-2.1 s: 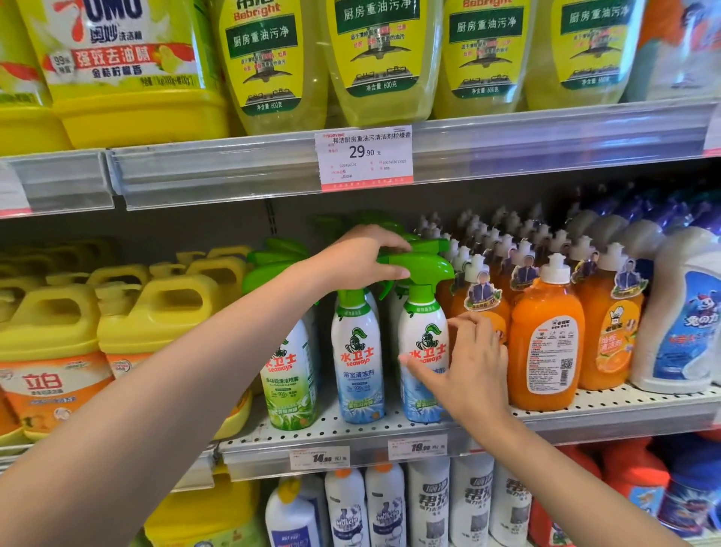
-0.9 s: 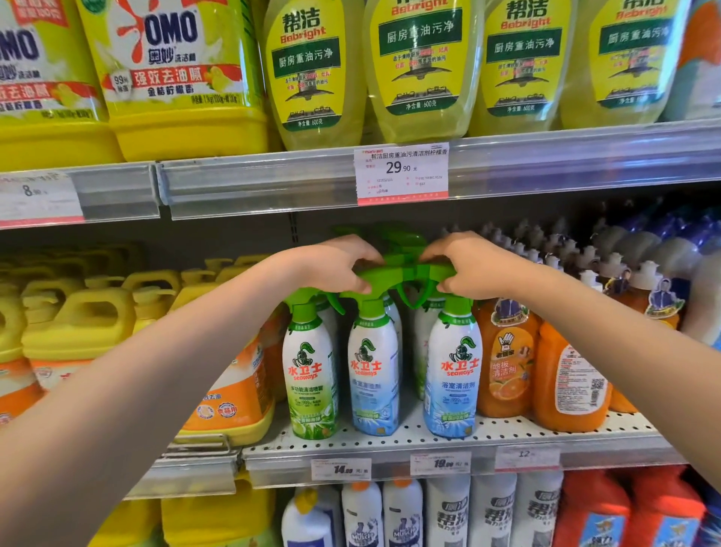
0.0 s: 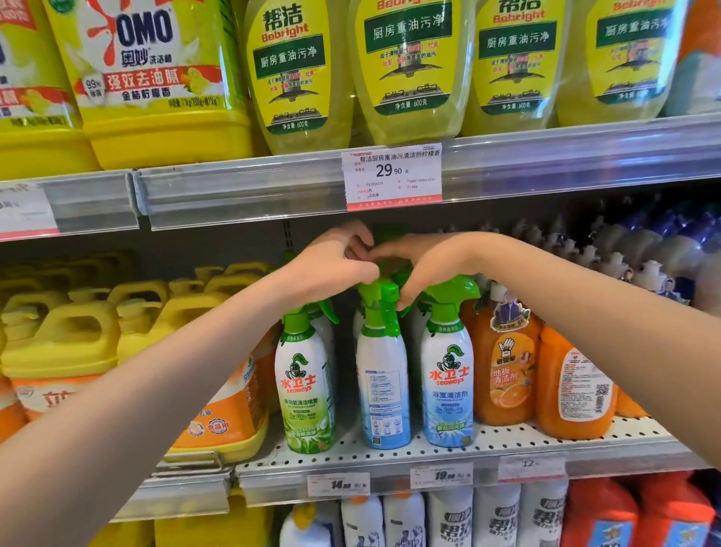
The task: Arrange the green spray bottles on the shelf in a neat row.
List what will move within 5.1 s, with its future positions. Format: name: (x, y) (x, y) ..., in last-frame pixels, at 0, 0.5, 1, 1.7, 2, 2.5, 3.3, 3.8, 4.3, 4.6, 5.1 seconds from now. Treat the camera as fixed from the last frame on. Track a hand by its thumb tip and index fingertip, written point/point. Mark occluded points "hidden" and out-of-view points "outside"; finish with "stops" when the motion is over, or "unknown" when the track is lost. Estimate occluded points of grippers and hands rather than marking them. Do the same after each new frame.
left hand: (378, 275)/(379, 249) (393, 293)/(364, 284) (348, 293)/(362, 271) (354, 259)/(364, 258) (363, 275)/(359, 257) (346, 279)/(353, 262) (389, 270)/(380, 255) (344, 275)/(365, 259) (341, 271)/(364, 258) (339, 277)/(357, 261) (384, 255)/(390, 246)
right hand: (391, 307)/(364, 255) (386, 305)/(365, 267) (396, 297)/(378, 274) (386, 248)/(389, 259) (387, 264)/(383, 251) (366, 273)/(380, 270) (384, 258)/(383, 269) (369, 276)/(367, 261) (361, 273)/(376, 270) (361, 254)/(366, 261) (436, 263)/(432, 261)

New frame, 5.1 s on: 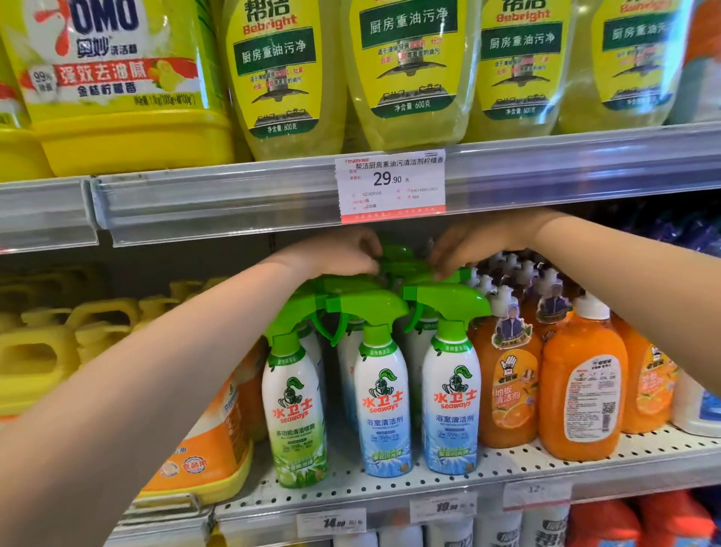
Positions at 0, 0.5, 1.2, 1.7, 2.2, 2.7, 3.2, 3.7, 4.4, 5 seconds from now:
left hand: (377, 268)/(384, 258) (429, 264)/(426, 269) (445, 267)/(435, 261) (433, 277)/(426, 267) (405, 279)/(413, 274) (404, 277)/(408, 269) (399, 279)/(403, 264) (399, 276)/(403, 264) (349, 260)/(351, 261) (287, 320)/(290, 285)
right hand: (433, 276)/(428, 274) (428, 279)/(445, 281) (445, 267)/(435, 262) (442, 276)/(424, 267) (429, 285)/(409, 264) (429, 284)/(421, 271) (430, 279)/(424, 266) (427, 283)/(423, 273) (359, 264)/(354, 260) (298, 317)/(304, 292)

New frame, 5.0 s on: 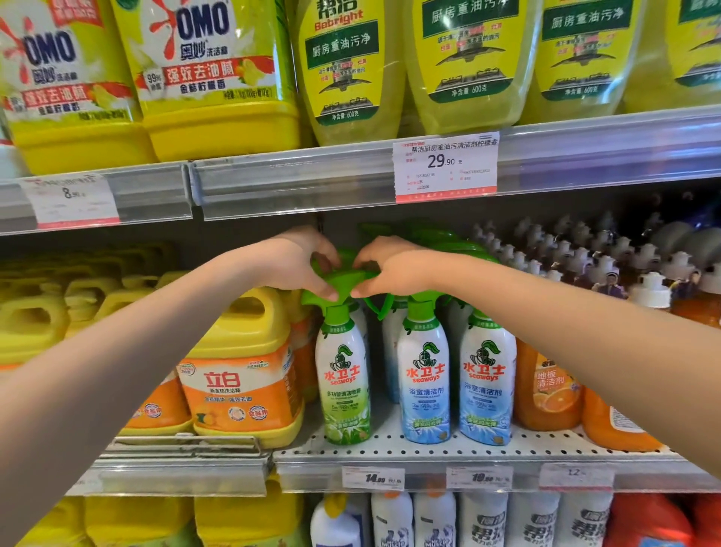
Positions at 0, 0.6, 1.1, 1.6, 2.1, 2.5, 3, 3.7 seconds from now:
left hand: (339, 293)/(341, 263) (327, 294)/(337, 268) (358, 273)/(348, 280) (348, 300)/(324, 275) (323, 305)/(323, 278) (304, 298)/(310, 276) (304, 293)/(314, 270) (315, 276)/(315, 253)
right hand: (349, 291)/(353, 270) (335, 292)/(349, 278) (339, 244)/(348, 285) (350, 279)/(328, 257) (342, 298)/(329, 268) (337, 294)/(340, 271) (333, 295)/(348, 276) (329, 292)/(335, 254)

